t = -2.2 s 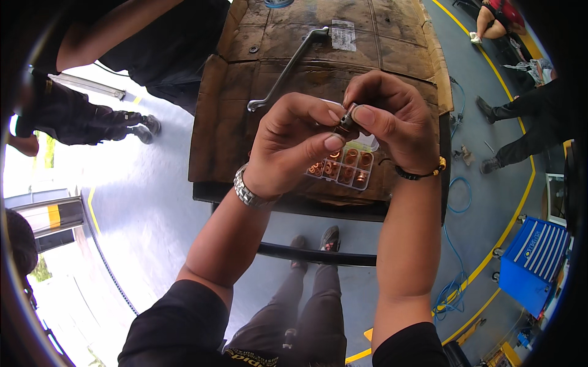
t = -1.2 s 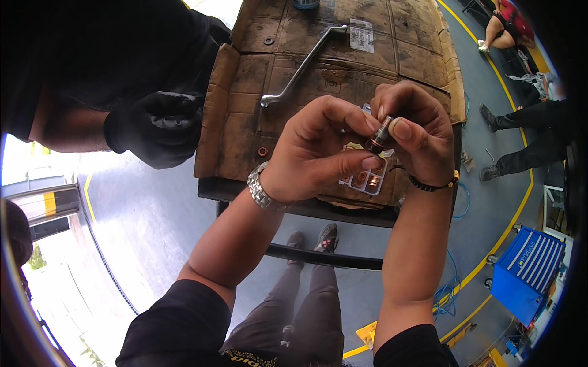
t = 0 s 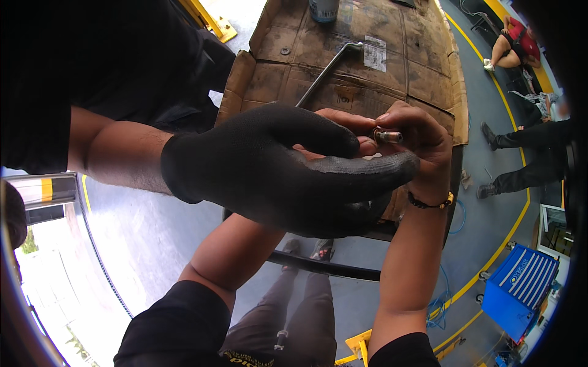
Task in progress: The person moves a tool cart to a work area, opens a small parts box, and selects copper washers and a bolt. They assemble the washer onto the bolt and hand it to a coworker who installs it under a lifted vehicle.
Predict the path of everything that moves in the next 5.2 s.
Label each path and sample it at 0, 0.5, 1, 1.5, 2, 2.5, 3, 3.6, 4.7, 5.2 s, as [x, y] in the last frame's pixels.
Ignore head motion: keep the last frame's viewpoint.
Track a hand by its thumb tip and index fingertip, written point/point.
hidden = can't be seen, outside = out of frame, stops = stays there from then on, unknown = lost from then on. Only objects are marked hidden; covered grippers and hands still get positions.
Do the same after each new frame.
metal banjo bolt: [388, 137] [382, 126] hidden hidden hidden hidden hidden hidden hidden hidden
copper washer: [377, 134] [368, 124] [374, 120] [380, 116] [381, 107] [364, 113] [363, 111] [361, 112] [355, 120] [340, 105]
left hand: [364, 152]/[368, 125] [341, 139]/[350, 115] [337, 129]/[351, 108] [284, 101]/[320, 89] [320, 152]/[321, 145] [325, 154]/[320, 158] [327, 156]/[320, 152] [330, 157]/[323, 154] [340, 118]/[350, 118] [326, 106]/[329, 103]
right hand: [381, 153]/[379, 119] [376, 150]/[373, 113] [389, 130]/[389, 106] [380, 128]/[385, 104] [379, 118]/[385, 100] [361, 126]/[366, 107] [360, 115]/[370, 109] [360, 116]/[367, 110] [356, 128]/[360, 116] [378, 119]/[381, 109]

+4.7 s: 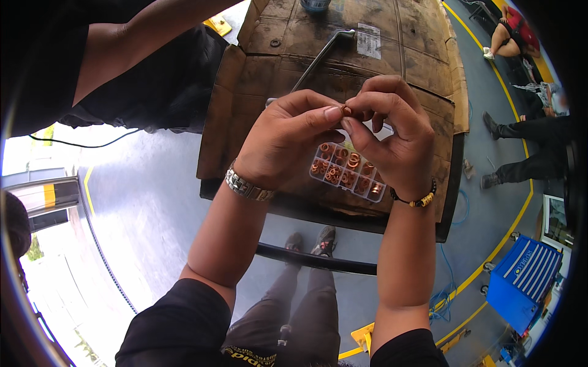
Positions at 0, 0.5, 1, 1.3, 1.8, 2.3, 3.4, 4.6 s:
copper washer: [346, 110] [329, 95] [340, 108] [357, 97] [355, 94] [367, 98] [358, 91] hidden
left hand: [329, 108]/[341, 108] [314, 97]/[317, 94] [328, 103]/[333, 98] [355, 99]/[354, 95] [354, 100]/[354, 84] [358, 107]/[355, 90] [360, 101]/[354, 81] [411, 186]/[406, 179]
right hand: [348, 118]/[351, 105] [371, 107]/[374, 98] [350, 115]/[352, 106] [360, 107]/[360, 101] [375, 99]/[378, 94] [374, 101]/[375, 99] [374, 102]/[367, 99] [343, 31]/[342, 22]

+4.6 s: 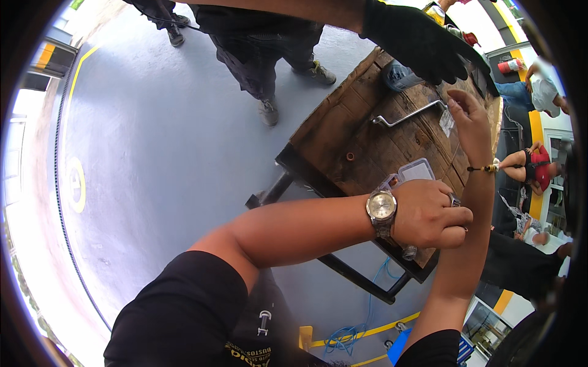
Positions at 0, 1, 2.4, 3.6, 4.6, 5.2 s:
copper washer: hidden hidden [429, 180] [438, 166] hidden [414, 242]
dark sealing washer: hidden [397, 72] [483, 221] [477, 230] [458, 159] [436, 161]
Würth spray can: [402, 74] [458, 77] [453, 91] stops
left hand: [443, 235]/[447, 229] [431, 222]/[440, 216] [428, 176]/[423, 171] [436, 170]/[429, 161] [407, 240]/[414, 237] [408, 238]/[414, 238]
right hand: [446, 103]/[447, 95] [439, 87]/[448, 91] [489, 227]/[486, 221] [464, 224]/[485, 225] [458, 164]/[459, 157] [452, 170]/[452, 166]

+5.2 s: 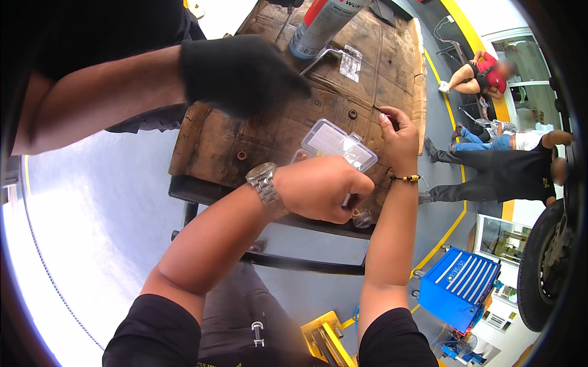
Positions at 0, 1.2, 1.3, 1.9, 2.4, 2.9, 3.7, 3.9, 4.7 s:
copper washer: [356, 212] hidden hidden hidden [366, 280] [378, 272] [385, 243] [387, 237] [288, 66]
left hand: [347, 211]/[353, 207] [334, 276]/[340, 270] [333, 281]/[338, 277] [351, 289]/[357, 284] [362, 282]/[371, 277] [375, 271]/[381, 261] [381, 247]/[375, 232] [381, 237]/[374, 222] [278, 63]/[259, 73]
right hand: [381, 114]/[380, 109] [392, 109]/[395, 105] [397, 111]/[399, 107] [393, 114]/[397, 110] [389, 117]/[392, 112] [382, 122]/[380, 117] [373, 120]/[373, 113] [371, 118]/[370, 110] [376, 126]/[379, 114]

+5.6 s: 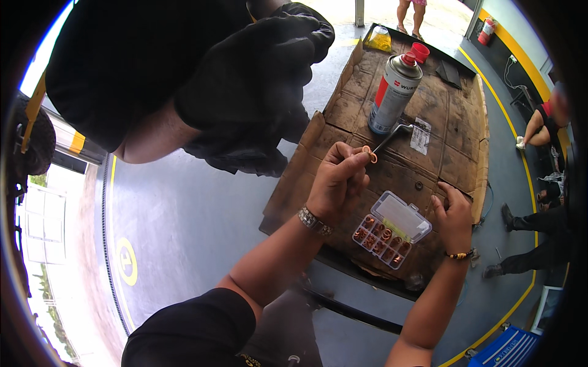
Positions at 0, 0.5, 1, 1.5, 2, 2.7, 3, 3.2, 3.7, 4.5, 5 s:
copper washer: [371, 156] [375, 160] [373, 158] [370, 159] [367, 157] [359, 147] [371, 157] [377, 163] [385, 170] [390, 176] [380, 163]
left hand: [362, 154]/[347, 157] [364, 158]/[351, 160] [363, 157]/[348, 160] [362, 157]/[348, 161] [359, 153]/[345, 161] [332, 153]/[348, 156] [351, 159]/[355, 158] [374, 168]/[361, 157] [383, 177]/[379, 165] [387, 182]/[387, 167] [375, 167]/[372, 157]

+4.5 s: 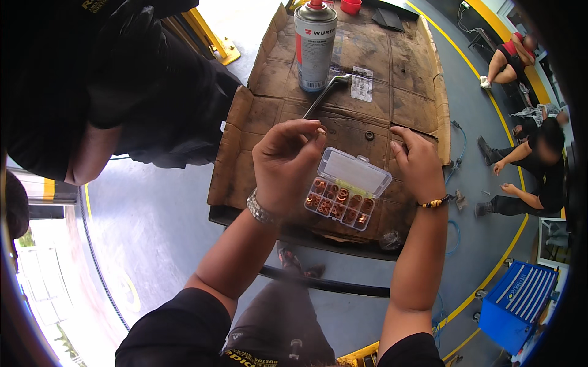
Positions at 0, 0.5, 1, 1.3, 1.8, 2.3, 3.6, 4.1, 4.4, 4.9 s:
copper washer: [322, 131] [306, 121] [318, 124] [304, 129] [310, 131] [322, 135] hidden hidden hidden hidden
dark sealing washer: [369, 136] [369, 136] [369, 136] [369, 136] [369, 136] [394, 120] [381, 132] stops
left hand: [321, 139]/[315, 123] [301, 126]/[295, 117] [312, 132]/[307, 121] [297, 136]/[294, 124] [303, 137]/[299, 126] [321, 145]/[316, 132] [342, 165]/[354, 154] [374, 240]/[390, 231] [386, 258]/[409, 249] [384, 261]/[400, 255]
right hand: [395, 143]/[395, 130] [396, 144]/[396, 130] [380, 144]/[382, 127] [364, 143]/[365, 130] [364, 140]/[364, 131] [396, 127]/[400, 128] [404, 128]/[402, 109] [397, 132]/[396, 122] [401, 130]/[400, 120] [441, 123]/[442, 114]

